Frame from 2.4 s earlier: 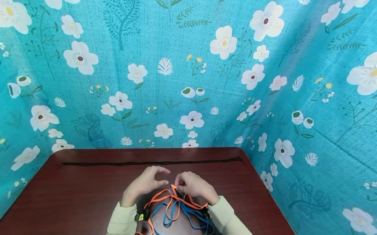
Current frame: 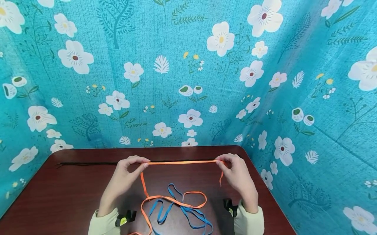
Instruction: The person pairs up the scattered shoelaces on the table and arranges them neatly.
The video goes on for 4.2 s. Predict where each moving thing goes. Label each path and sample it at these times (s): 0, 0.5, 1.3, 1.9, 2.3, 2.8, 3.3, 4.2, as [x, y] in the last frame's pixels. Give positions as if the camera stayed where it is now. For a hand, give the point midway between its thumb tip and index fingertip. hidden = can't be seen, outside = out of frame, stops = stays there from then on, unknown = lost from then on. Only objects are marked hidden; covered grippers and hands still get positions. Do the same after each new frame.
orange shoelace: [177, 163] [179, 160] [179, 159] [177, 160] [174, 160] [170, 162] [170, 162] [165, 166]
left hand: [152, 164] [144, 160] [135, 159] [128, 158] [117, 158] [112, 160] [110, 161] [101, 164]
right hand: [219, 163] [225, 161] [234, 159] [233, 160] [233, 160] [233, 163] [236, 162] [234, 167]

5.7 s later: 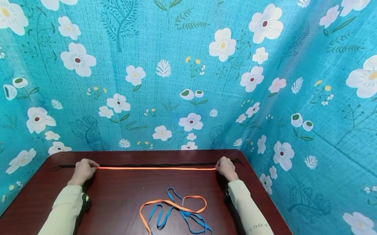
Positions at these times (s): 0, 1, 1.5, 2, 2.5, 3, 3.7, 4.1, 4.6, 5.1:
left hand: [98, 168] [99, 164] [98, 168] [99, 169] [108, 165] [137, 174] [155, 200] [154, 203] [156, 202] [169, 200]
right hand: [220, 169] [219, 163] [220, 165] [219, 165] [214, 163] [193, 172] [179, 206] [178, 210] [180, 209] [175, 202]

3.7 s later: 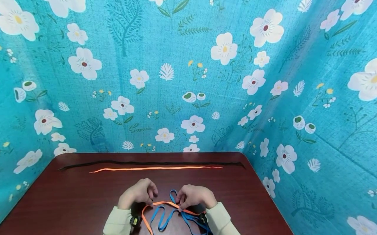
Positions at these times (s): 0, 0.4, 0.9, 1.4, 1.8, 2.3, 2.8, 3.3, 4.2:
orange shoelace: [167, 203] [167, 205] [168, 204] [171, 200] [172, 195] [176, 187] [177, 182] [178, 178] [177, 174]
left hand: [157, 201] [156, 205] [158, 203] [171, 201] [173, 197] [172, 190] [163, 183] [154, 179] [139, 174]
right hand: [181, 208] [180, 212] [182, 210] [177, 203] [177, 199] [189, 192] [199, 187] [210, 181] [221, 176]

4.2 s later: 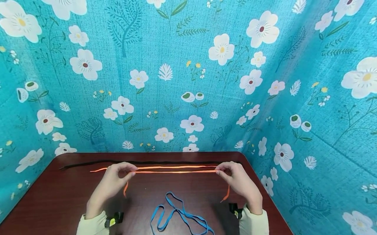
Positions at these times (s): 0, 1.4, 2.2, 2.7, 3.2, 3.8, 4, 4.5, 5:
orange shoelace: [176, 172] [174, 171] [168, 174] [164, 181] [160, 189] [158, 185] [159, 182] [158, 175] [157, 170]
left hand: [139, 172] [120, 170] [106, 173] [98, 181] [93, 190] [94, 189] unknown
right hand: [219, 174] [231, 170] [233, 172] [234, 177] [232, 183] [229, 182] [229, 179] [224, 173] [225, 170]

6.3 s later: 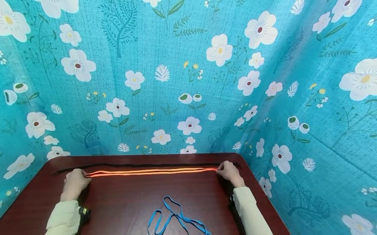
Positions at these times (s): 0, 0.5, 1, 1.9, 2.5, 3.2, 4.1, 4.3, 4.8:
blue shoelace: [173, 212] [173, 212] [173, 212] [169, 205] [171, 192] [172, 184] [170, 175] [171, 174] [170, 172]
left hand: [90, 179] [126, 177] [156, 189] [167, 201] [169, 193] [163, 182] [144, 171] [141, 170] [131, 168]
right hand: [221, 172] [199, 182] [182, 208] [178, 211] [180, 198] [187, 193] [201, 184] [204, 182] [212, 178]

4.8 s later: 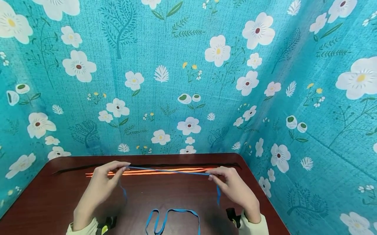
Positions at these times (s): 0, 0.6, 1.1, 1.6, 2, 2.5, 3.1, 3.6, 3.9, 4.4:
blue shoelace: [169, 171] [168, 169] [167, 168] [165, 168] [164, 168] [161, 169] [158, 176] [156, 182] stops
left hand: [131, 167] [123, 165] [114, 164] [107, 165] [101, 165] [96, 166] [94, 172] [91, 176] [91, 181] [92, 183]
right hand: [211, 177] [217, 174] [222, 171] [227, 169] [230, 168] [230, 172] [227, 178] [224, 182] stops

